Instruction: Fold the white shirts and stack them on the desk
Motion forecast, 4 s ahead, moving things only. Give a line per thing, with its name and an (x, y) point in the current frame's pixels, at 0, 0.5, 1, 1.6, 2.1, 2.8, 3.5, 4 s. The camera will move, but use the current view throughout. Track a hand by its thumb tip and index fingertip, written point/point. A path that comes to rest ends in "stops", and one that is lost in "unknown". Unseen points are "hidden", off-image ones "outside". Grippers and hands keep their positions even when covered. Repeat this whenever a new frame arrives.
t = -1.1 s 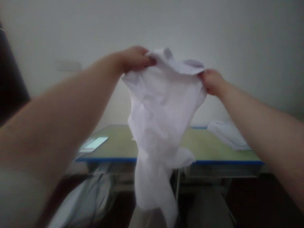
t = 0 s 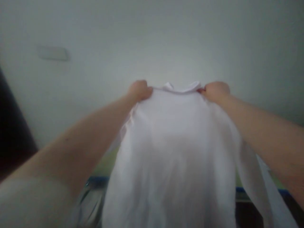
white long-sleeved shirt: (173, 165) (172, 164) (171, 166) (177, 171) (186, 172) (194, 167) (184, 158) (181, 160)
right hand: (198, 90)/(207, 92) (184, 131)/(189, 133) (207, 142)/(203, 143) (225, 140)/(225, 140) (238, 154)/(242, 161) outside/(253, 226) (214, 133)/(218, 136) (205, 128)/(212, 129)

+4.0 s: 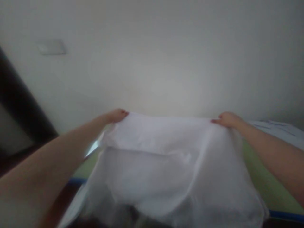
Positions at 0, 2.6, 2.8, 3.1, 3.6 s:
white long-sleeved shirt: (173, 168) (177, 164) (177, 166) (174, 164) (172, 162)
left hand: (131, 114)/(129, 117) (140, 123)/(138, 126) (153, 124)/(147, 127) (151, 127)/(146, 127) (146, 129)/(150, 121)
right hand: (211, 122)/(219, 122) (234, 142)/(234, 145) (213, 131)/(214, 134) (188, 131)/(189, 132) (197, 103)/(197, 103)

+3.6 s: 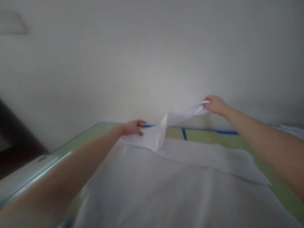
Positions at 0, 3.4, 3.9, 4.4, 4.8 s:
white long-sleeved shirt: (173, 177) (184, 190) (182, 184) (182, 185) (174, 186)
left hand: (142, 136)/(147, 124) (145, 139)/(152, 137) (130, 142)/(131, 143) (125, 143)/(133, 142) (125, 138)/(129, 140)
right hand: (204, 105)/(204, 104) (260, 160)/(254, 156) (260, 162)/(253, 152) (250, 166)/(244, 154) (193, 187)/(189, 177)

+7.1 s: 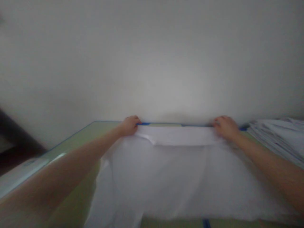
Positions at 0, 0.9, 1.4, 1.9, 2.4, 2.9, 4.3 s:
white long-sleeved shirt: (178, 168) (171, 168) (174, 169) (174, 168) (177, 170) (176, 170) (178, 165)
left hand: (137, 129)/(141, 127) (152, 150)/(152, 148) (153, 143)/(153, 145) (147, 141)/(148, 141) (136, 132)/(135, 128) (126, 130)/(126, 131) (136, 131)/(137, 129)
right hand: (213, 125)/(213, 122) (165, 135)/(167, 138) (168, 136)/(167, 138) (172, 143)/(170, 140) (206, 136)/(207, 131) unknown

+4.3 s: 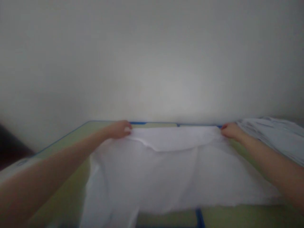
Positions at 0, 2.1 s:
white long-sleeved shirt: (173, 165) (164, 172)
left hand: (131, 134)/(132, 131) outside/(75, 224)
right hand: (223, 133)/(221, 132) (247, 194)/(232, 187)

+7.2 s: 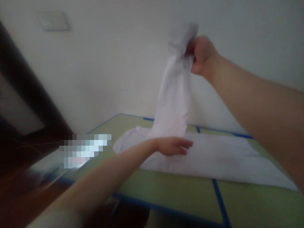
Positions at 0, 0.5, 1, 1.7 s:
white long-sleeved shirt: (192, 155) (194, 151) (197, 151) (201, 157)
left hand: (185, 155)/(193, 145) (166, 148)/(172, 138) (175, 170)/(179, 172) (162, 173)/(163, 167)
right hand: (181, 48)/(186, 46) (255, 70)/(249, 75) (269, 147)/(267, 142) (277, 167)/(271, 163)

